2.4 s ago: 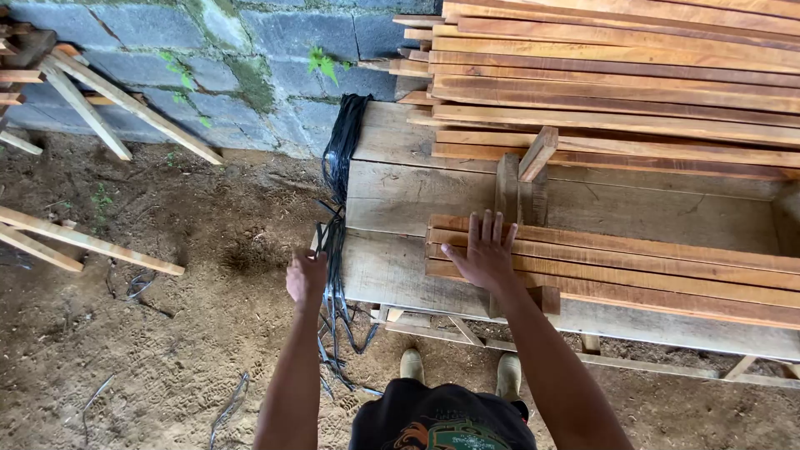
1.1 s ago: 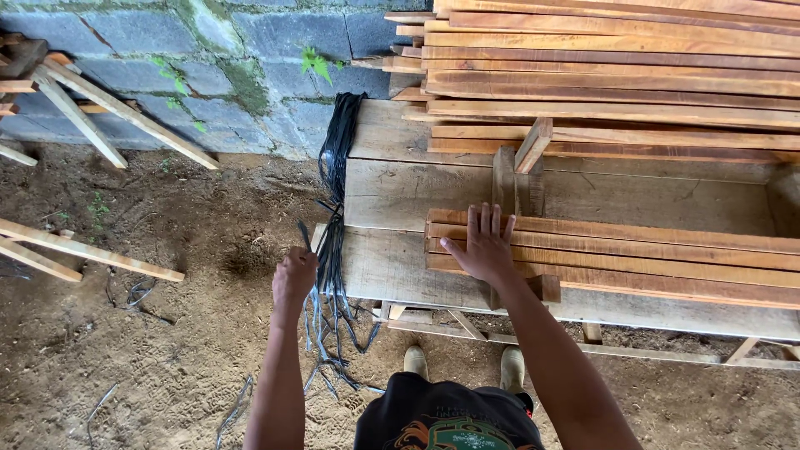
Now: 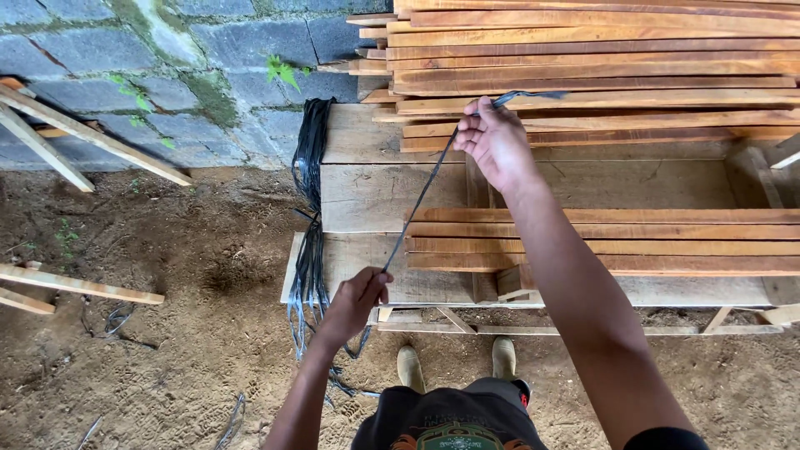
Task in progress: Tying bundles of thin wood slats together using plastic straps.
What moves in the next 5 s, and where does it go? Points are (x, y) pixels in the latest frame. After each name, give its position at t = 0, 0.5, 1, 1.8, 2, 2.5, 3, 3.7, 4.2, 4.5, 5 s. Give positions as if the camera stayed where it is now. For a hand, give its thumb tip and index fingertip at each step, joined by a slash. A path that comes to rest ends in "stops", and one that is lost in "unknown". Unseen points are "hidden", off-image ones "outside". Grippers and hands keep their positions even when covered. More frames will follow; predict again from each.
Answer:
black plastic strap: (415, 210) (368, 225) (458, 273) (467, 241) (466, 229) (467, 191) (464, 235) (466, 225) (461, 228) (456, 236) (450, 240)
left hand: (384, 278)/(394, 281) (352, 300)/(357, 293) (455, 305)/(466, 311) (459, 210)/(470, 199) (467, 188)/(470, 187) (475, 199)/(471, 201) (461, 206)/(469, 219) (449, 205)/(453, 217) (461, 202)/(462, 204) (462, 209)/(465, 215) (451, 218)/(456, 227)
right hand: (486, 94)/(468, 108) (398, 183)/(391, 179) (471, 183)/(482, 196) (475, 182)/(469, 184) (474, 187)/(469, 179) (474, 189)/(475, 191) (478, 214)/(472, 210) (487, 185)/(483, 187) (456, 168)/(451, 180) (449, 172)/(447, 181) (419, 193)/(422, 204)

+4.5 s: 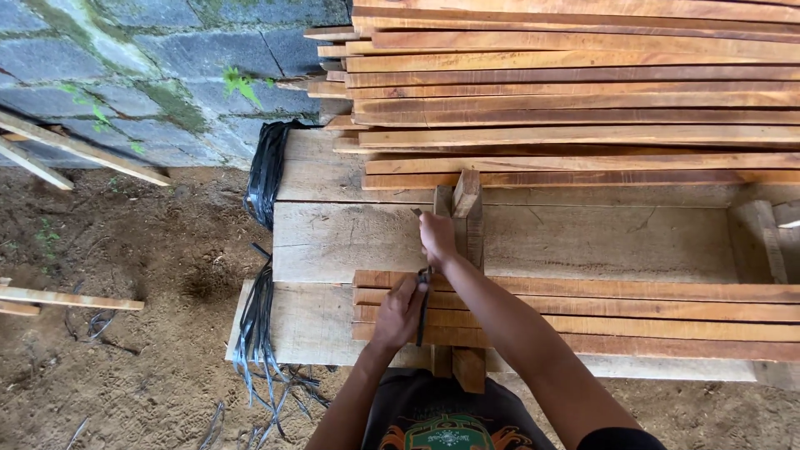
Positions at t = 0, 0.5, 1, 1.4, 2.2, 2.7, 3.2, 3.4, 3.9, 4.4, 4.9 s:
black plastic strap: (422, 300) (418, 301) (416, 303) (418, 309) (423, 267) (412, 279) (412, 290) (412, 275) (414, 276) (418, 274) (418, 290)
left hand: (423, 284)/(428, 287) (413, 289)/(419, 297) (406, 289)/(414, 302) (406, 288)/(416, 297) (421, 270)/(428, 297) (413, 272)/(414, 295) (405, 268)/(408, 288) (405, 277)/(411, 294) (411, 266)/(416, 289) (412, 268)/(416, 290) (414, 252)/(401, 260)
right hand: (423, 215)/(420, 226) (390, 235)/(394, 247) (395, 235)/(399, 253) (397, 235)/(399, 251) (428, 217)/(436, 231) (397, 249)/(400, 254) (395, 241)/(400, 248) (394, 234)/(398, 255) (393, 231)/(399, 244) (396, 225)/(399, 242) (450, 223)/(441, 240)

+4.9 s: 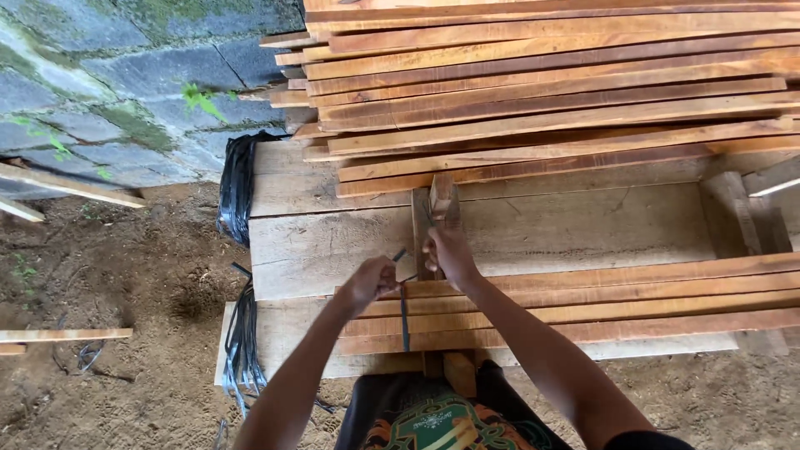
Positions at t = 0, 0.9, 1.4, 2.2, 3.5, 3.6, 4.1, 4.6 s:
left hand: (396, 261)/(383, 272) (402, 277)/(397, 280) (403, 266)/(409, 278) (411, 282)/(405, 279) (406, 286)/(400, 275) (405, 286)/(391, 271) (403, 284)/(394, 289) (400, 280)/(395, 288)
right hand: (430, 228)/(422, 246) (411, 299)/(407, 287) (432, 280)/(419, 281) (380, 249)/(387, 221) (413, 280)/(400, 275) (408, 282)/(399, 276) (408, 279)/(398, 270) (399, 279)/(420, 283)

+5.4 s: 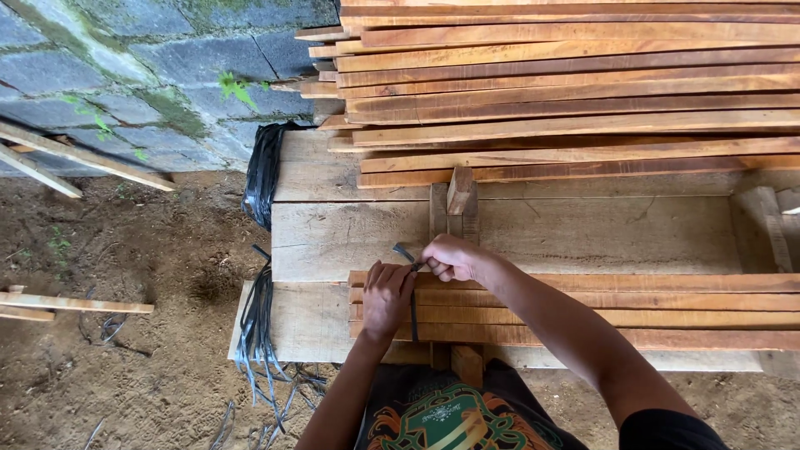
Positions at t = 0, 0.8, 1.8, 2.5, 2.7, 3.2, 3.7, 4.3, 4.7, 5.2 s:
black plastic strap: (414, 297) (405, 288) (415, 281) stops
black plastic strap: hidden hidden hidden (247, 291) (235, 296) (362, 291) (577, 392) (702, 339) outside (799, 289)
bundle of thin wood slats: (570, 310) (570, 310) (570, 310) (570, 310) (570, 310) (570, 310) (570, 310) (570, 310) (570, 310) (670, 309)
left hand: (415, 274)/(412, 270) (400, 282)/(403, 297) (358, 314)/(360, 296) (240, 313)/(244, 317) (229, 315)/(238, 319) (365, 353)/(367, 349) (551, 383)/(552, 380) (678, 331)/(680, 325) (700, 299)/(677, 284) (737, 317)/(718, 275)
right hand: (421, 263)/(427, 261) (396, 242)/(398, 235) (352, 296)/(362, 266) (351, 297)/(355, 274) (350, 298)/(358, 275) (354, 381)/(358, 345) (659, 416)/(650, 402) (728, 367)/(729, 344) outside (755, 273)/(757, 269)

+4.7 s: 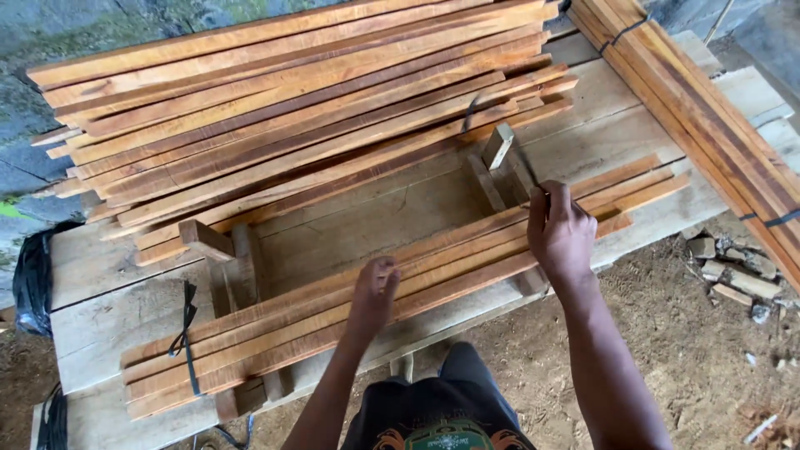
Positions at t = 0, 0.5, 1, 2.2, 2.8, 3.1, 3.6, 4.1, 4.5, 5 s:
black plastic strap: (525, 165) (489, 228) (481, 225) (470, 225) (510, 286) (508, 249) (491, 230) (491, 228) (491, 239) (492, 235)
bundle of thin wood slats: (412, 283) (413, 288) (417, 285) (429, 275) stops
left hand: (399, 269)/(394, 261) (459, 267)/(436, 239) (461, 300)/(443, 243) (485, 311)/(497, 295) (504, 305)/(505, 299) (515, 286)/(517, 280) (490, 204)/(486, 206) (489, 209)/(485, 214) (477, 216)/(487, 227) (471, 218)/(481, 223)
right hand: (535, 192)/(542, 190) (459, 227)/(461, 224) (454, 218)/(458, 221) (466, 215)/(465, 213) (516, 229)/(509, 236) (508, 208)/(499, 206) (481, 203)/(480, 201) (484, 195)/(482, 206) (500, 214)/(489, 212) (498, 212)/(492, 207)

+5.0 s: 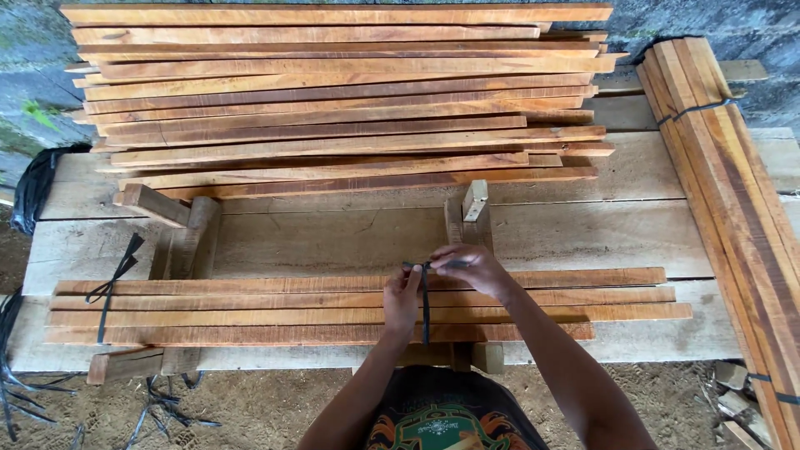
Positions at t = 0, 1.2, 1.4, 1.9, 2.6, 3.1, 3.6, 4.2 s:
left hand: (413, 267)/(424, 275) (405, 279)/(413, 288) (401, 281)/(410, 292) (402, 264)/(409, 276) (409, 274)/(417, 287) (412, 282)/(420, 284) (407, 243)/(408, 249) (392, 270)/(405, 249)
right hand: (437, 273)/(432, 265) (401, 224)/(403, 239) (395, 232)/(399, 247) (402, 224)/(404, 238) (402, 232)/(407, 249) (407, 220)/(411, 236) (436, 265)/(427, 267) (424, 289)/(416, 276)

